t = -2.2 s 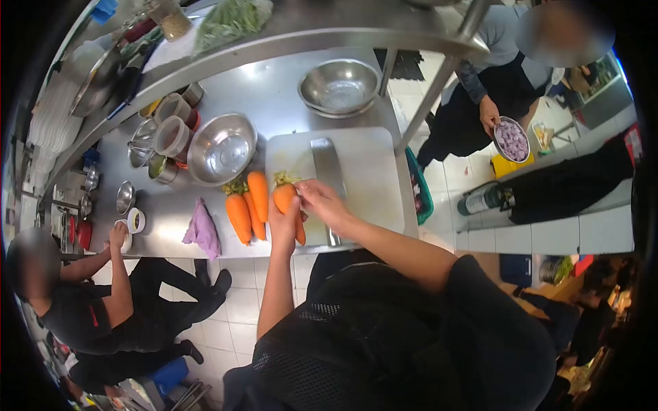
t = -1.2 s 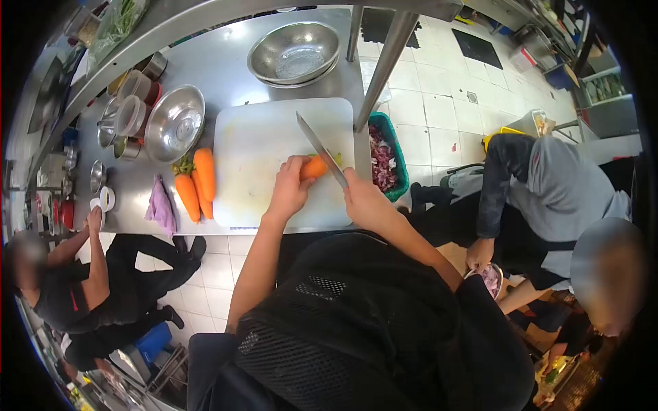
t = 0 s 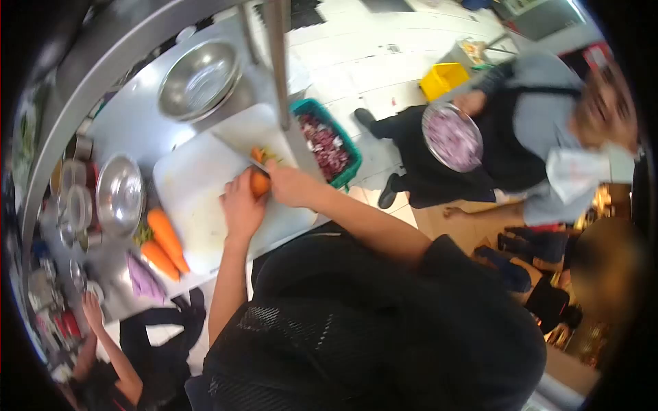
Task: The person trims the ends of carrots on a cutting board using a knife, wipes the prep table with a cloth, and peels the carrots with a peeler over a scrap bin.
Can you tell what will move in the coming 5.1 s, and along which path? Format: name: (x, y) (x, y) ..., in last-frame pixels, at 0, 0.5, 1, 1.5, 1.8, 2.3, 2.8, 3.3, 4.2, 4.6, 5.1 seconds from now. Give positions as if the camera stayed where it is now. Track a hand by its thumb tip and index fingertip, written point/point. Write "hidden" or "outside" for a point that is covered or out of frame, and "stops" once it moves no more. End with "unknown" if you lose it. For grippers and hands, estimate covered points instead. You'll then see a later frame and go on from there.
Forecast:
orange carrot: (255, 185) (228, 207) (229, 210) (181, 186) (217, 170) stops
orange carrot: (164, 233) (164, 233) (164, 233) (164, 233) (160, 226) (155, 221) (268, 176) (270, 177) (252, 180) (198, 192) (200, 179)
steel cleaver knife: (245, 158) (242, 173) (244, 185) (255, 182) (281, 170) (312, 163) (284, 155) (261, 145) (277, 163) (277, 154) (285, 146)
left hand: (259, 191)/(248, 165) (229, 224)/(212, 209) (228, 223)/(213, 208) (188, 195)/(169, 195) (169, 227)/(149, 222) (166, 228)/(145, 219) (261, 194)/(259, 168) (262, 193)/(260, 166) (243, 197)/(230, 174) (204, 211)/(184, 204) (157, 241)/(135, 247)
right hand: (276, 180)/(274, 161) (278, 204)/(279, 192) (275, 210)/(278, 200) (283, 208)/(283, 194) (315, 198)/(314, 187) (332, 194)/(328, 182) (320, 191)/(321, 180) (295, 180)/(293, 168) (313, 196)/(312, 185) (303, 181)/(303, 170) (314, 174)/(313, 158)

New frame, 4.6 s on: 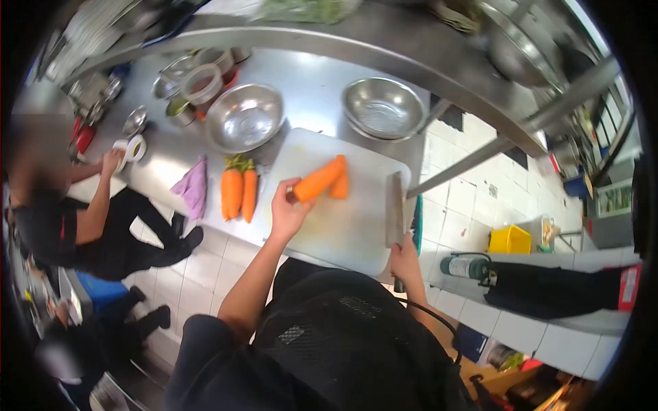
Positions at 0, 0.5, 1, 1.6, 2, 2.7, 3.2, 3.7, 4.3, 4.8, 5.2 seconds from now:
orange carrot: (231, 192) (231, 178) (373, 226) (374, 225) (373, 224) (359, 219) (298, 161) (309, 168) stops
orange carrot: hidden hidden (235, 192) (235, 192) (235, 192) (235, 192) (235, 192) (232, 178) (297, 196) (352, 235) (351, 235)
steel cleaver knife: (394, 210) (410, 211) (413, 218) (399, 219) (392, 201) (387, 212) (396, 222) (388, 216) stops
left hand: (316, 199)/(306, 179) (245, 178)/(223, 162) (374, 240)/(379, 213) (368, 230)/(379, 215) (370, 233)/(383, 210) (350, 230)/(355, 211) (302, 167)/(289, 157) (243, 176)/(229, 163) (308, 201)/(299, 177) (353, 245)/(361, 222) (355, 244)/(362, 222)
right hand: (395, 242)/(399, 235) (412, 244)/(419, 234) (410, 253)/(416, 245) (404, 252)/(406, 248) (394, 235)/(399, 225) (389, 254)/(392, 245) (394, 257)/(396, 252) (387, 255)/(393, 247) stops

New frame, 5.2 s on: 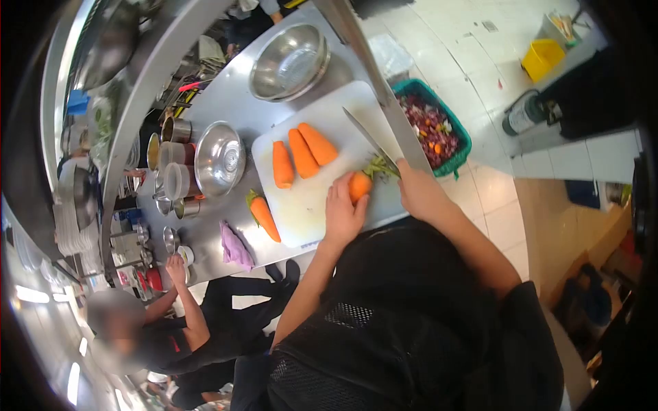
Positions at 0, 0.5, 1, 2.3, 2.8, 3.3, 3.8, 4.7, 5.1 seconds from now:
orange carrot: (358, 188) (358, 188) (337, 164) (348, 154) (356, 168) (244, 171) (269, 172) stops
orange carrot: (264, 217) (264, 217) (264, 217) (264, 217) (264, 217) (263, 214) (262, 211) (365, 165) (366, 168)
steel cleaver knife: (371, 140) (372, 140) (378, 134) (369, 129) (377, 133) (375, 139) (379, 118) (370, 131) (363, 148)
left hand: (364, 195)/(351, 171) (367, 192)/(351, 169) (350, 167)/(326, 145) (363, 163)/(340, 137) (351, 186)/(337, 164) (254, 182)/(237, 181) (262, 203)/(254, 205) (369, 176)/(359, 153) (361, 179)/(357, 156)
right hand: (403, 180)/(404, 168) (408, 181)/(406, 168) (406, 172)/(406, 152) (398, 161)/(397, 149) (408, 173)/(412, 164) (404, 172)/(406, 162) (425, 163)/(426, 144) (410, 180)/(408, 161) (404, 191)/(402, 176)

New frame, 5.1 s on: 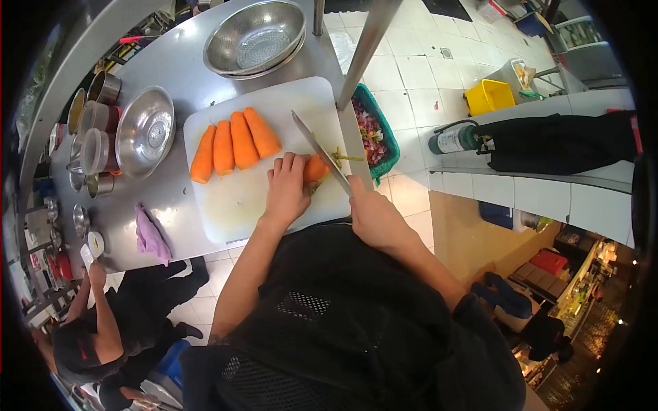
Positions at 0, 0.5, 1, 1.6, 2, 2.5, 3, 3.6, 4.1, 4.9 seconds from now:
orange carrot: (311, 170) (313, 168) (285, 174) (174, 164) (197, 149) stops
steel cleaver knife: (321, 152) (312, 135) (322, 139) (300, 140) (322, 165) (344, 158) (372, 155) (366, 151) (398, 138) (468, 149)
purple cloth: (151, 236) (151, 236) (151, 236) (151, 236) (151, 236) (151, 236) (142, 237) (183, 220) (208, 242) (408, 105)
left hand: (304, 180)/(307, 156) (310, 181)/(305, 155) (279, 191)/(271, 169) (179, 178)/(164, 174) (185, 161)/(181, 150) (183, 162)/(174, 153) (135, 230)/(126, 229) (180, 224)/(185, 210) (199, 239)/(188, 224) (403, 128)/(419, 106)
right hand: (356, 202)/(355, 187) (336, 179)/(337, 164) (344, 186)/(348, 167) (321, 185)/(323, 171) (335, 215)/(340, 209) (366, 198)/(371, 191) (389, 184)/(395, 167) (373, 180)/(374, 182) (402, 170)/(401, 164) (498, 179)/(492, 176)

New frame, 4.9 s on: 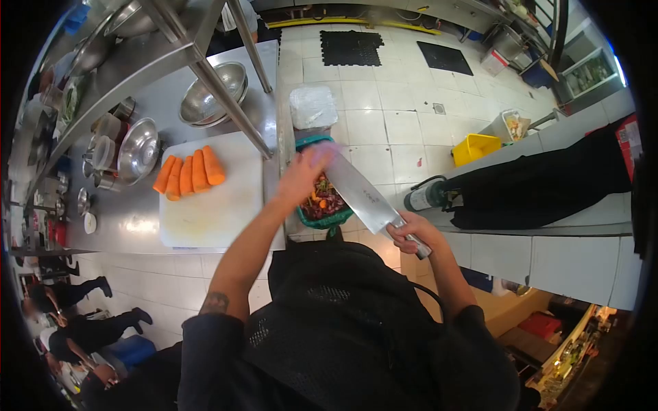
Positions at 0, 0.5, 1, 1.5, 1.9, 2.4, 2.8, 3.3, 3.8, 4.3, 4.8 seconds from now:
steel cleaver knife: (359, 195) (330, 170) (371, 187) (235, 165) (218, 148) (194, 155) (198, 160) stops
purple cloth: (321, 155) (355, 181) (323, 201) (142, 233) (148, 218) (147, 220) (150, 231) stops
left hand: (312, 176)/(328, 156) (343, 188)/(360, 176) (314, 189)/(321, 180) (133, 230)/(129, 215) (149, 228)/(147, 217) (145, 224)/(139, 215) (122, 188)/(123, 181) (64, 146)/(68, 121) (62, 144)/(70, 115) (64, 137)/(75, 105) (69, 150)/(76, 122)
right hand: (396, 229)/(393, 226) (371, 213)/(352, 194) (377, 232)/(378, 208) (265, 202)/(260, 177) (233, 177)/(233, 156) (216, 162)/(213, 152) (131, 113)/(118, 99) (133, 91)/(129, 70) (161, 70)/(156, 52) (179, 62)/(169, 50) (146, 106)/(151, 81)

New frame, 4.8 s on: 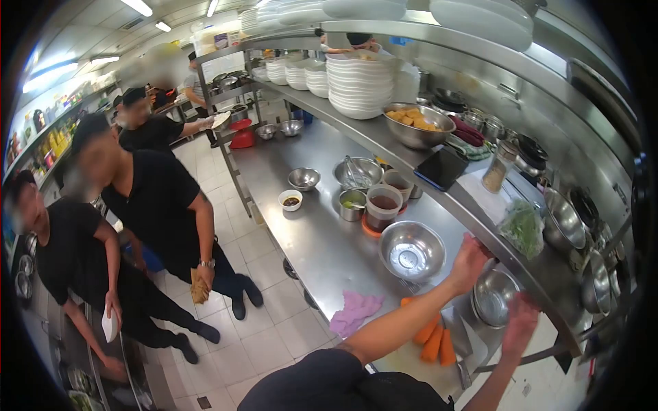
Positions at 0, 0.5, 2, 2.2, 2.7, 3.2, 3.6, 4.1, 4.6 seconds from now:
orange carrot: (446, 347) (446, 347) (446, 347) (446, 347) (446, 340) (439, 372) outside outside (457, 406)
metal vegetable peeler: (414, 287) (414, 287) (399, 316) (416, 324) (468, 369) (483, 371) outside (501, 410) outside
left hand: (466, 231)/(496, 232) (398, 335)/(398, 332) (388, 337)/(393, 328) (407, 342)/(411, 330) (446, 371)/(451, 353) (443, 393)/(450, 377) outside outside outside/(468, 409)
right hand: (527, 313)/(533, 290) (437, 378)/(439, 376) (465, 365)/(469, 350) (459, 343)/(464, 335) (470, 372)/(477, 370) (466, 378)/(474, 371) (467, 409)/outside (496, 406)/(483, 407) (490, 409)/outside

